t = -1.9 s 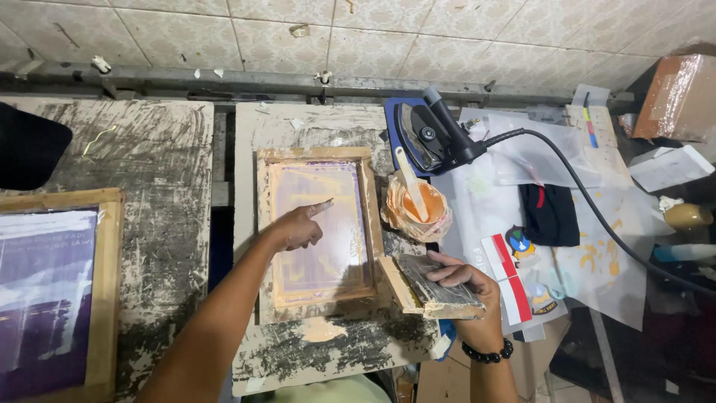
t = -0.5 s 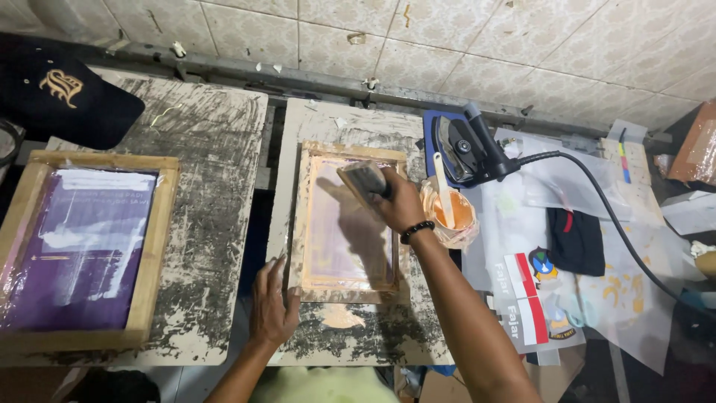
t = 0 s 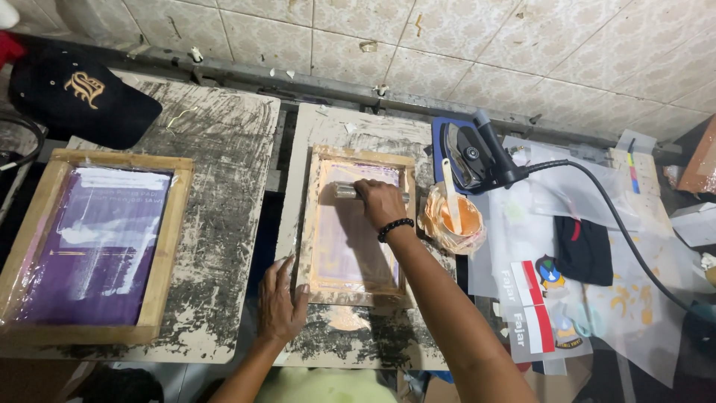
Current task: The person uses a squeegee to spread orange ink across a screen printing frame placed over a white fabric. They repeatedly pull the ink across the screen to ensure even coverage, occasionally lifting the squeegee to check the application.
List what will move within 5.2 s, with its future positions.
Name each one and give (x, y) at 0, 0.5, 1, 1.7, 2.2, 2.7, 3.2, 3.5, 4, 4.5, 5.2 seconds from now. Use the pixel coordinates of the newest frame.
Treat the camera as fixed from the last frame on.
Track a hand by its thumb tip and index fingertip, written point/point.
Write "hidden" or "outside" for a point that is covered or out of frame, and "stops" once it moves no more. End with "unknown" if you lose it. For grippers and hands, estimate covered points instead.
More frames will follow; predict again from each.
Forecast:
metal-handled squeegee: (357, 190) (363, 182) (353, 222) (360, 190) (359, 195) (355, 212) (353, 198) (357, 214) (353, 200) (363, 210) (358, 192)
right hand: (366, 191)/(356, 189) (374, 185)/(364, 184) (357, 228)/(350, 214) (368, 194)/(360, 188) (369, 197)/(358, 188) (361, 217)/(352, 205) (357, 201)/(352, 188) (367, 218)/(359, 208) (366, 202)/(357, 201) (376, 216)/(366, 211) (368, 199)/(361, 189)

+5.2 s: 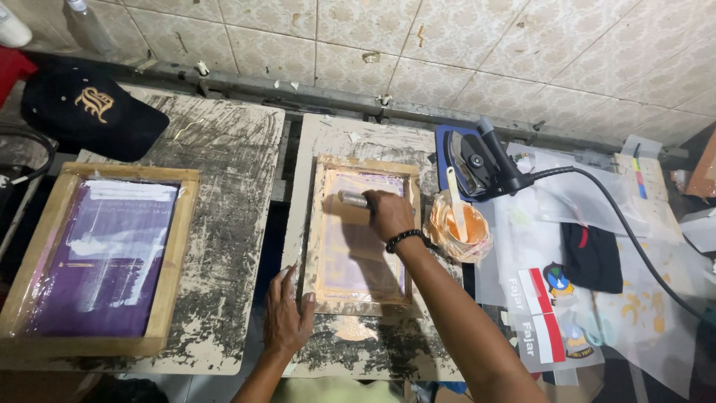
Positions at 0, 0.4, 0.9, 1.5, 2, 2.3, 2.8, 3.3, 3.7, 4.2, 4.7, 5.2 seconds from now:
metal-handled squeegee: (361, 201) (359, 205) (365, 212) (354, 188) (353, 259) (363, 212) (358, 232) (361, 194) (366, 252) (363, 177) (350, 230) (370, 244)
right hand: (371, 209)/(364, 199) (373, 208)/(367, 207) (376, 216)/(370, 219) (370, 192)/(362, 196) (367, 264)/(355, 257) (381, 213)/(365, 207) (370, 238)/(362, 224) (381, 198)/(370, 199) (373, 256)/(373, 260) (371, 184)/(371, 183) (361, 236)/(351, 227) (384, 250)/(376, 249)

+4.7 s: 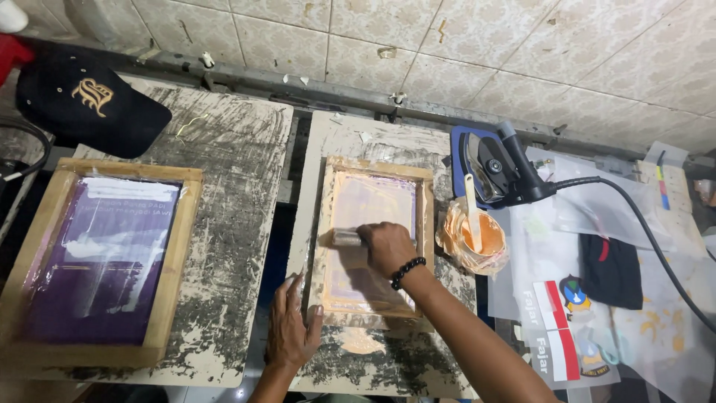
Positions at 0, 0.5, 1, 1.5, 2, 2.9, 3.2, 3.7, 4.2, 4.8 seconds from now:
metal-handled squeegee: (358, 238) (379, 255) (363, 278) (370, 239) (378, 208) (372, 221) (374, 194) (374, 202) (376, 202) (362, 234)
right hand: (369, 245)/(359, 235) (394, 261)/(385, 260) (366, 288)/(357, 268) (370, 247)/(362, 223) (382, 218)/(381, 205) (380, 229)/(369, 210) (377, 205)/(370, 183) (394, 205)/(381, 204) (396, 202)/(386, 206) (374, 234)/(366, 228)

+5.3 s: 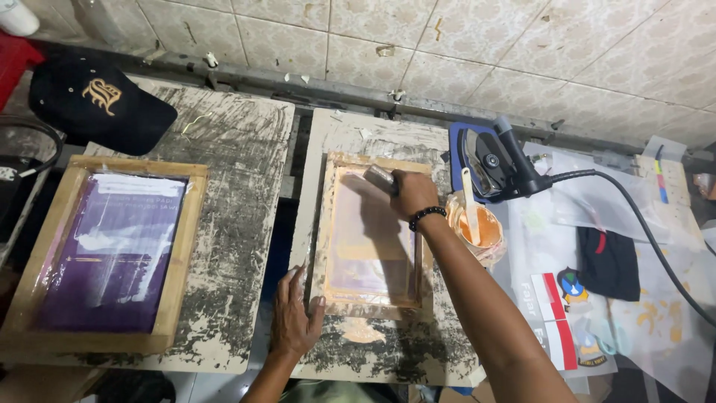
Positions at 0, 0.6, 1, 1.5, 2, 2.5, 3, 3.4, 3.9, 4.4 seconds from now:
metal-handled squeegee: (384, 179) (370, 179) (361, 241) (375, 179) (377, 223) (373, 237) (378, 195) (371, 269) (370, 228) (377, 187)
right hand: (399, 190)/(392, 189) (380, 183)/(379, 185) (370, 243)/(363, 235) (390, 183)/(383, 186) (395, 229)/(386, 229) (386, 249)/(383, 243) (391, 203)/(385, 199) (376, 279)/(365, 252) (375, 235)/(362, 211) (383, 193)/(380, 176)

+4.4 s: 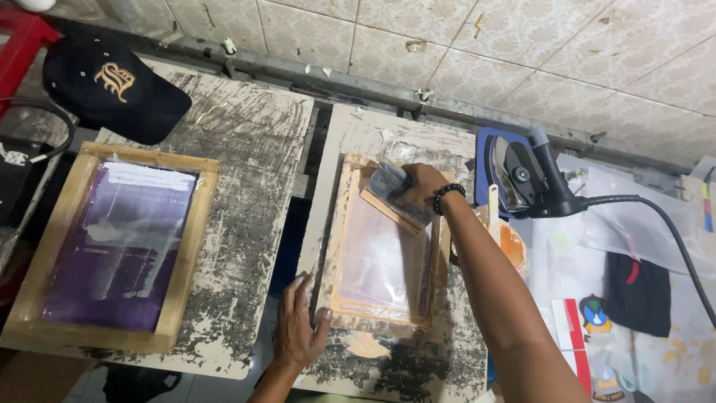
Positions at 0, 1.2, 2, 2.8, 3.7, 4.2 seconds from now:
metal-handled squeegee: (394, 196) (487, 337) (488, 380) (478, 361) (534, 368) (520, 339)
left hand: (326, 310)/(312, 275) outside/(437, 399) outside (372, 344)/(409, 315) (369, 263)/(394, 224) (397, 266)/(398, 230)
right hand: (399, 204)/(397, 184) (502, 343)/(497, 331) (503, 393)/(502, 379) (490, 378)/(488, 353) (569, 398)/(546, 363) (506, 355)/(525, 335)

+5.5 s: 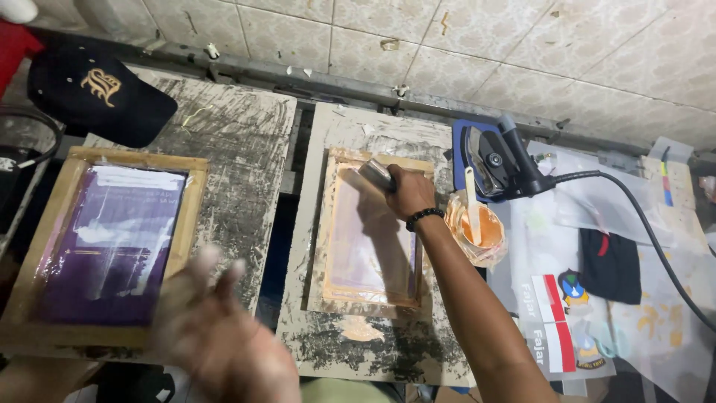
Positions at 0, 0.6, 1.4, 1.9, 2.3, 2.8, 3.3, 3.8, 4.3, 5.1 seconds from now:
metal-handled squeegee: (380, 176) (376, 184) (372, 176) (365, 223) (376, 191) (376, 180) (372, 223) (374, 171) (363, 216) (366, 225)
left hand: (189, 285)/(207, 266) (316, 294)/(301, 266) (315, 291)/(299, 265) (319, 292)/(301, 264) stops
right hand: (391, 185)/(387, 178) (392, 188)/(387, 190) (382, 178)/(379, 180) (377, 230)/(368, 216) (395, 194)/(382, 193) (394, 183)/(387, 186) (382, 230)/(375, 220) (393, 180)/(383, 179) (375, 224)/(366, 214) (383, 239)/(369, 227)

